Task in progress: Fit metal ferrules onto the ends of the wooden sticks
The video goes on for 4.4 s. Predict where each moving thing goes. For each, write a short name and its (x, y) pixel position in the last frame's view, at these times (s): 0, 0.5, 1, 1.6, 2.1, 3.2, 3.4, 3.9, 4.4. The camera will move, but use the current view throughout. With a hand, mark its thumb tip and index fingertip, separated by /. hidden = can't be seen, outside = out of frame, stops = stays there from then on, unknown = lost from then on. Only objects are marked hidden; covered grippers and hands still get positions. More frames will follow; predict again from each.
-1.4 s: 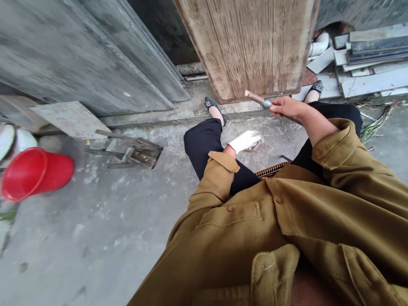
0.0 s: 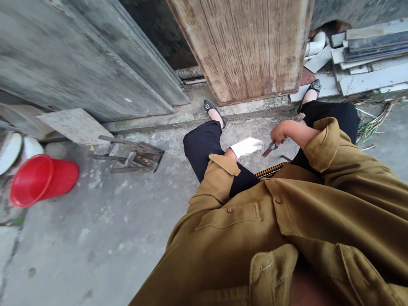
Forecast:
straight stick with metal ferrule: (280, 138) (270, 112) (273, 143) (279, 126) (272, 108) (271, 105) (274, 124) (267, 121) (279, 121)
left hand: (261, 148)/(261, 149) (258, 138)/(259, 141) (256, 139)/(257, 142) (259, 143)/(259, 144) (257, 137)/(258, 138) (258, 139)/(261, 142) (259, 142)/(260, 142) (255, 134)/(257, 135) (256, 137)/(256, 136)
right hand: (278, 146)/(280, 146) (265, 115)/(266, 120) (274, 147)/(276, 147) (273, 133)/(273, 131) (264, 113)/(269, 117) (263, 105)/(267, 110) (269, 127)/(270, 126) (265, 128)/(266, 131) (272, 132)/(274, 131)

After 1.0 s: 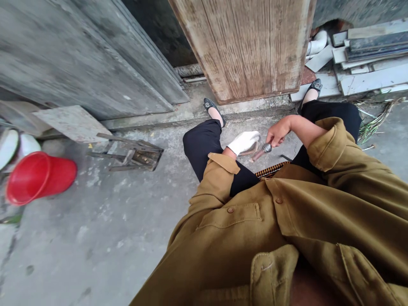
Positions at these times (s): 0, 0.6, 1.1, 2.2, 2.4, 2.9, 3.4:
straight stick with metal ferrule: (273, 143) (279, 126) (272, 107) (272, 105) (275, 123) (268, 120) (280, 121)
right hand: (274, 147)/(276, 146) (273, 133)/(274, 131) (265, 112)/(269, 116) (264, 104)/(267, 109) (269, 127)/(270, 125) (265, 127)/(267, 130) (273, 131)/(274, 130)

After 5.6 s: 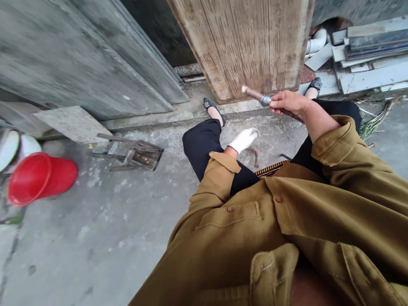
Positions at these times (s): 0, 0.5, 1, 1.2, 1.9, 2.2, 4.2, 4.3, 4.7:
straight stick with metal ferrule: (272, 104) (281, 133) (273, 100) (274, 108) (273, 103) (278, 121) (274, 140) (270, 137) (266, 112)
right hand: (266, 106)/(268, 112) (278, 141)/(279, 140) (269, 102)/(268, 107) (270, 112)/(271, 112) (267, 109)/(268, 113) (269, 126)/(270, 126) (274, 146)/(275, 147) (269, 139)/(272, 140) (262, 115)/(262, 118)

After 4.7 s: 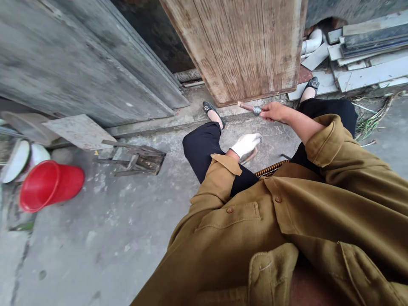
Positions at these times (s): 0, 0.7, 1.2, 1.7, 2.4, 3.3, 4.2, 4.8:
straight stick with metal ferrule: (265, 113) (267, 108) (278, 139) (265, 112) (268, 104) (269, 106) (266, 108) (267, 103)
right hand: (261, 116)/(261, 119) (258, 112)/(263, 116) (276, 145)/(278, 146) (258, 118)/(264, 120) (262, 106)/(264, 111) (261, 106)/(263, 112) (262, 113)/(263, 116) (259, 107)/(263, 111)

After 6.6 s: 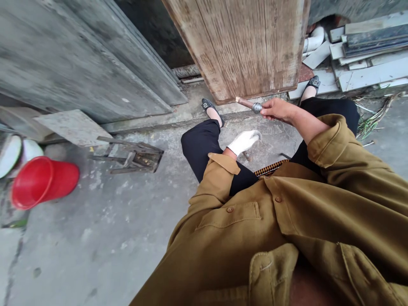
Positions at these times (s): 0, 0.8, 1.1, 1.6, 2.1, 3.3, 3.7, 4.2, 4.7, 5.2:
straight stick with metal ferrule: (264, 110) (268, 103) (275, 113) (267, 130) (278, 135) (272, 142) (267, 108) (271, 142) (276, 117) (265, 120)
curved brown stick: (247, 154) (254, 151) (257, 150) (252, 145) (256, 150) (251, 153) (255, 150) (251, 150) (248, 153) (252, 147)
left hand: (256, 136)/(259, 138) (257, 136)/(260, 137) (258, 138)/(259, 138) (250, 129)/(251, 130) (257, 140)/(257, 139) (245, 126)/(248, 126) (258, 138)/(260, 139) (251, 130)/(254, 132) (256, 138)/(257, 139) (252, 132)/(253, 133)
right hand: (260, 113)/(261, 117) (258, 106)/(264, 110) (268, 116)/(270, 114) (268, 136)/(268, 137) (276, 143)/(277, 142) (275, 151)/(275, 149) (262, 111)/(262, 115) (271, 153)/(274, 148) (268, 122)/(270, 121) (260, 128)/(262, 128)

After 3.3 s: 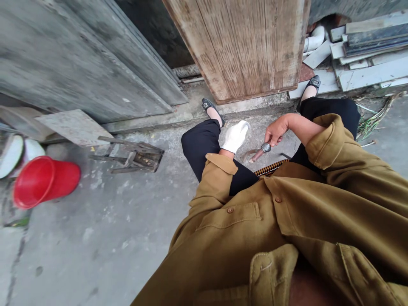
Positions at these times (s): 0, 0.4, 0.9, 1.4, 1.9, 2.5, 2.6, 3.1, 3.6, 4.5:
straight stick with metal ferrule: (272, 142) (267, 108) (271, 142) (276, 117) (265, 120) (279, 135) (272, 142) (266, 113) (264, 119) (262, 123)
curved brown stick: (251, 153) (255, 150) (251, 150) (247, 153) (252, 147) (253, 149) (252, 145) (251, 150) (251, 151) (250, 154)
left hand: (245, 126)/(248, 126) (258, 138)/(260, 139) (251, 130)/(254, 132) (256, 138)/(257, 139) (252, 132)/(253, 133) (256, 137)/(257, 137) (252, 134)/(254, 134) (256, 138)/(257, 138) unknown
right hand: (274, 151)/(274, 149) (262, 111)/(262, 115) (271, 153)/(274, 148) (268, 122)/(270, 121) (260, 128)/(262, 128) (277, 143)/(277, 143) (274, 147)/(273, 147) (261, 118)/(261, 120) (262, 128)/(265, 128) (260, 130)/(263, 133)

